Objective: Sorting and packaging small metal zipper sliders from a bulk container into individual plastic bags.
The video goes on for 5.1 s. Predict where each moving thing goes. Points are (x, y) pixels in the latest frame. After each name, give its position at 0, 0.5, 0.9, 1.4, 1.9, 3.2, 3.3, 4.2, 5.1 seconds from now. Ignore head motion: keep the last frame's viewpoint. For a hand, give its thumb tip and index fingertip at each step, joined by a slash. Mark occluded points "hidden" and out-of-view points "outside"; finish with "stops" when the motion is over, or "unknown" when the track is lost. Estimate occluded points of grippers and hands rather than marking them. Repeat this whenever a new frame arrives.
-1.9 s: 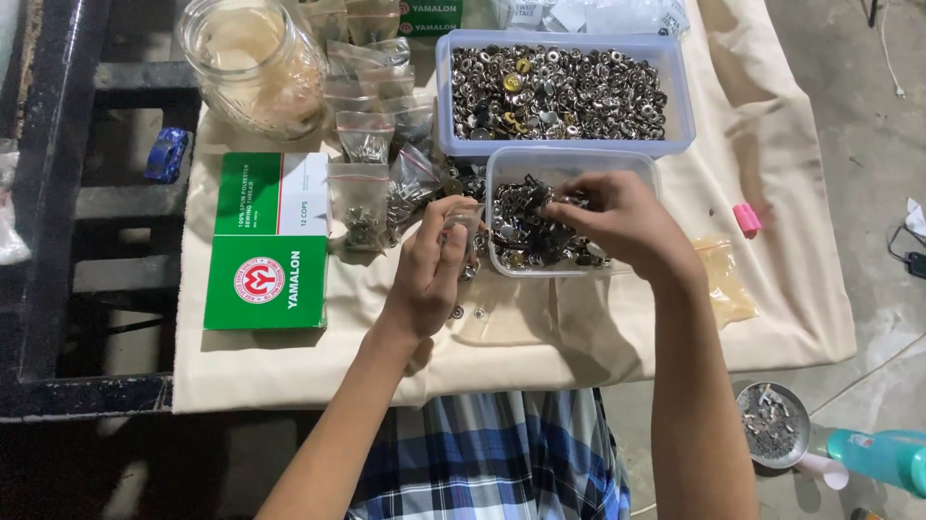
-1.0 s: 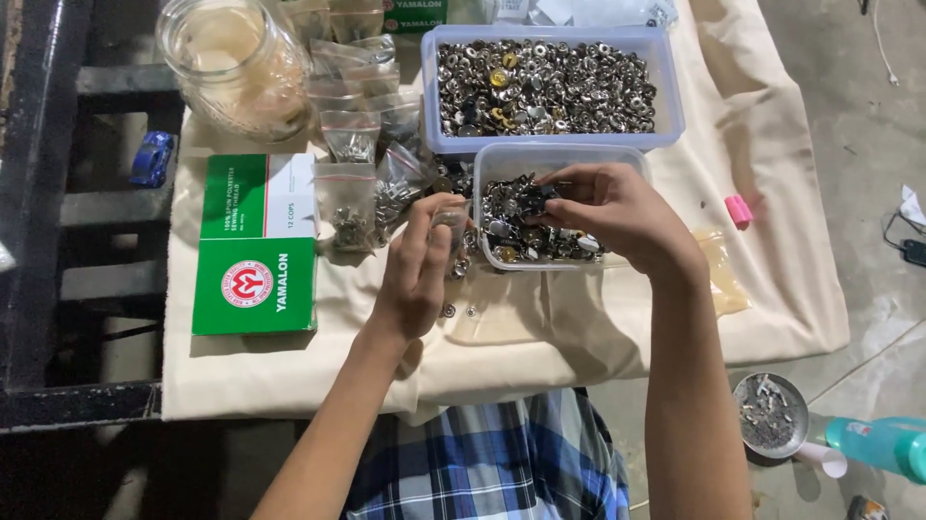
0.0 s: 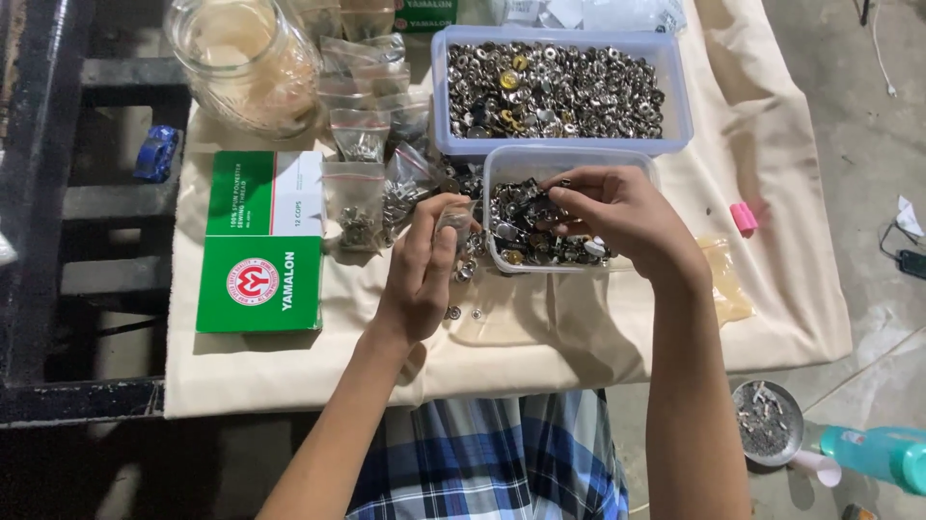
small zip bag of dark metal parts: (454, 227) (457, 227) (455, 225) (460, 228) (459, 233) (439, 231) (444, 229) (437, 230) (366, 232)
left hand: (445, 233)/(469, 205) (446, 233)/(470, 204) (440, 233)/(469, 204) (479, 243)/(473, 201) (498, 250)/(463, 182) (463, 241)/(438, 183) (470, 235)/(433, 179) (469, 228)/(443, 208) (381, 236)/(320, 206)
right hand: (551, 194)/(546, 187) (557, 193)/(545, 185) (557, 205)/(541, 181) (573, 208)/(545, 186) (569, 193)/(553, 177) (533, 247)/(526, 231) (549, 233)/(545, 213) (567, 200)/(559, 190) (404, 285)/(400, 243)

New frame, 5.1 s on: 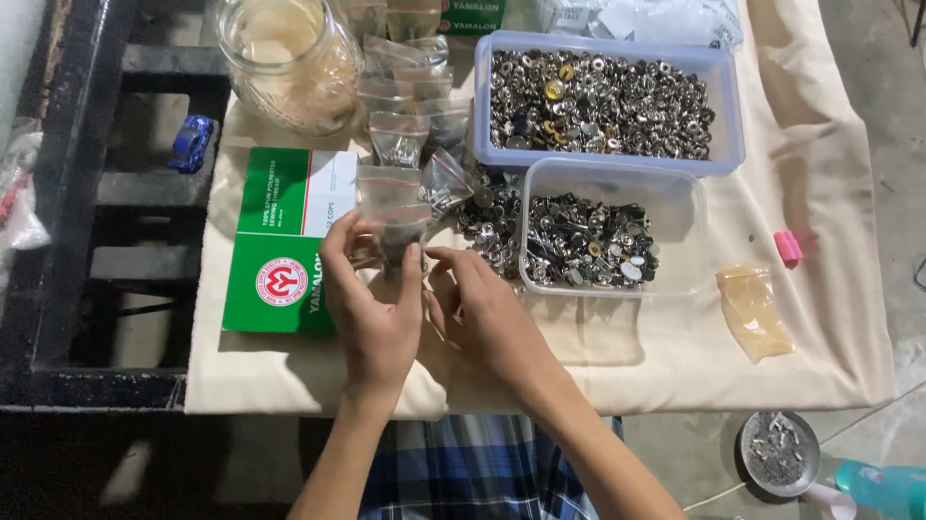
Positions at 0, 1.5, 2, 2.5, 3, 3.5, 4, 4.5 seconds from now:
small amber-tinted zip bag: hidden hidden hidden (430, 300) (455, 309) (466, 311) (457, 308) (457, 312)
left hand: (414, 248)/(355, 214) (324, 14)/(305, 87) (216, 8)/(200, 1) (442, 298)/(435, 296) (483, 300)/(485, 279) (499, 313)/(497, 284) (488, 303)/(483, 303) (482, 306)/(486, 299)
right hand: (431, 296)/(431, 254) (421, 273)/(438, 275) (419, 272)/(439, 282) (452, 313)/(459, 292) (501, 317)/(506, 315) (500, 319)/(526, 306) (497, 314)/(508, 303) (506, 312)/(513, 300)

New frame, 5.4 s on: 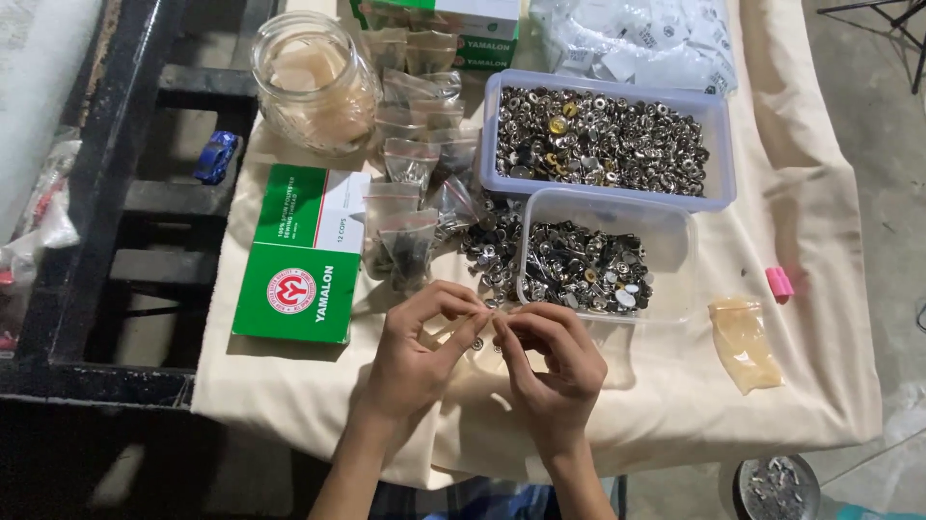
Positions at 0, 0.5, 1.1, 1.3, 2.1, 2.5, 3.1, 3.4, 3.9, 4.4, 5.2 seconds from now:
small amber-tinted zip bag: (456, 326) (461, 324) (466, 322) (465, 320) (470, 330) (470, 328) (472, 323) (471, 319) (461, 329) (480, 322) (489, 291)
left hand: (486, 317)/(481, 322) (487, 320)/(485, 318) (487, 326)/(498, 299) (485, 323)/(499, 300) (495, 325)/(503, 313) (493, 325)/(501, 309) (491, 323)/(502, 303) (490, 321)/(498, 296) (496, 338)/(496, 306) (509, 336)/(512, 296) (507, 307)/(507, 251)
right hand: (498, 324)/(505, 317) (497, 321)/(507, 317) (497, 326)/(507, 311) (497, 324)/(506, 312) (502, 324)/(506, 319) (501, 330)/(508, 316) (508, 333)/(515, 311) (502, 334)/(514, 327) (491, 349)/(500, 339) (515, 340)/(512, 325) (606, 231)/(614, 225)

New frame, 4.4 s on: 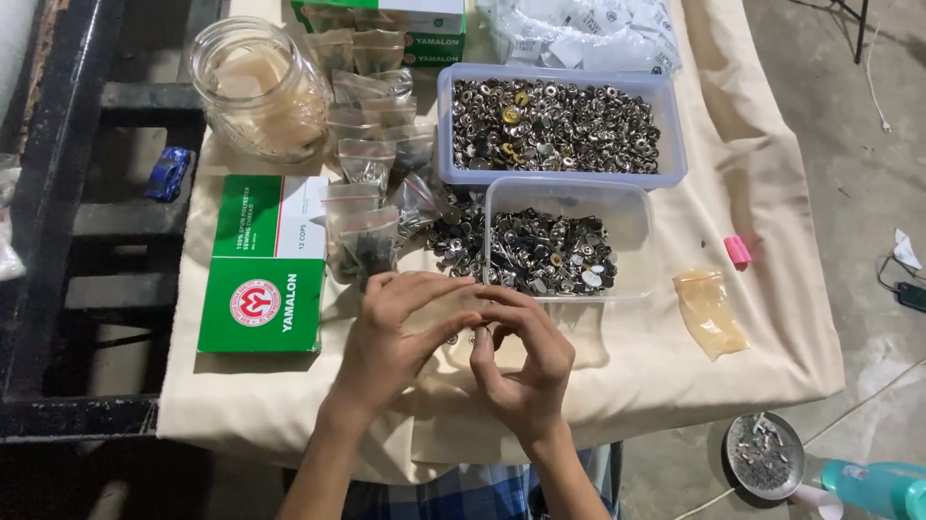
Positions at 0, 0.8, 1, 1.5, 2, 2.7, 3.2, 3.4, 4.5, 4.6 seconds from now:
small amber-tinted zip bag: (446, 313) (452, 281) (455, 290) (451, 295) (452, 290) (458, 291) (452, 301) (449, 298) (451, 278) (455, 277)
left hand: (476, 324)/(476, 285) (470, 296)/(468, 241) (488, 305)/(476, 253) (485, 307)/(475, 261) (487, 305)/(475, 256) (481, 307)/(477, 263) (490, 319)/(469, 265) (490, 318)/(469, 269) (474, 292)/(457, 233) (477, 294)/(458, 233)
right hand: (482, 328)/(477, 313) (564, 213)/(571, 207) (578, 230)/(573, 212) (552, 249)/(546, 233) (539, 259)/(544, 243) (576, 218)/(578, 209) (566, 233)/(575, 218) (517, 286)/(526, 270) (527, 247)/(521, 227) (556, 241)/(547, 229)

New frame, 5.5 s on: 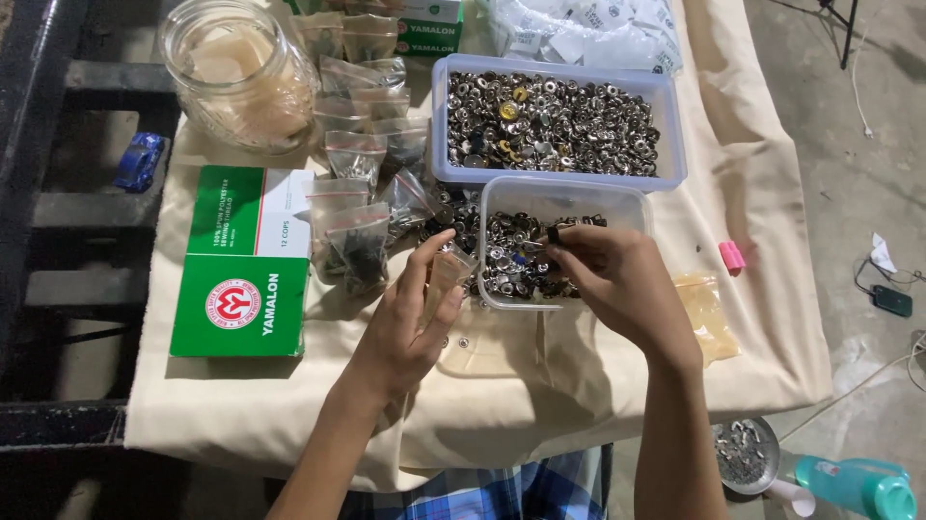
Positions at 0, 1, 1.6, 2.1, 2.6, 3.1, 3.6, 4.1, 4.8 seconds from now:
small amber-tinted zip bag: (447, 279) (451, 310) (428, 310) (431, 325) (435, 335) (443, 332) (441, 327) (442, 326) (434, 320)
thin metal pin: (534, 246) (498, 293) (501, 297) (477, 311) (484, 320) (483, 315) stops
left hand: (458, 296)/(454, 234) (484, 298)/(489, 295) (463, 292)/(461, 287) (464, 310)/(465, 300) (472, 324)/(473, 308) (492, 330)/(489, 293) (473, 326)/(481, 292) (470, 327)/(478, 297) (470, 317)/(456, 284)
right hand: (549, 257)/(534, 244) (528, 291)/(513, 291) (505, 304)/(509, 283) (489, 326)/(491, 313) (491, 329)/(487, 316) (495, 321)/(489, 320) (482, 327)/(483, 323) (480, 326)/(481, 322) (489, 319)/(488, 313)

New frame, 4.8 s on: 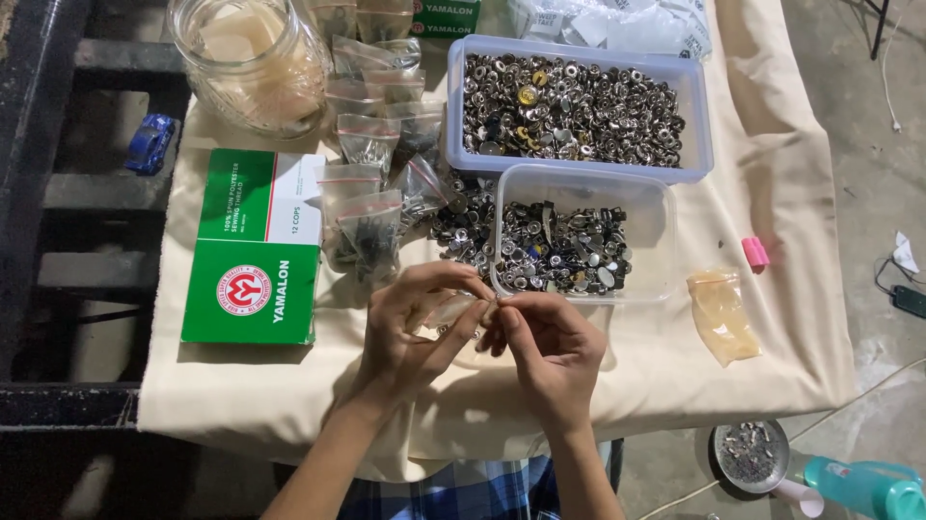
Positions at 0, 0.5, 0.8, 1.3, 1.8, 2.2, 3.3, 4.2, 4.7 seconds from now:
small clear plastic tub of metal parts: (582, 234) (582, 234) (582, 234) (582, 234) (582, 234) (582, 234) (582, 234) (582, 234) (667, 230)
small amber-tinted zip bag: (447, 312) (438, 309) (448, 300) (432, 274) (434, 274) (437, 261) (464, 256) (464, 270) (451, 269)
thin metal pin: (495, 305) (498, 302) (497, 318) (507, 330) (497, 329) (489, 337) stops
left hand: (485, 310)/(471, 275) (485, 309)/(451, 262) (479, 289)/(483, 273) (445, 265)/(452, 268) (450, 262)/(451, 273) (421, 263)/(450, 249) (463, 267)/(468, 207) (442, 267)/(480, 248) (450, 263)/(459, 237)
right hand: (504, 312)/(502, 305) (510, 315)/(514, 299) (506, 320)/(508, 310) (509, 345)/(515, 329) (498, 332)/(497, 320) (582, 312)/(569, 313) (552, 228)/(540, 211) (544, 249)/(534, 254) (590, 245)/(599, 254)

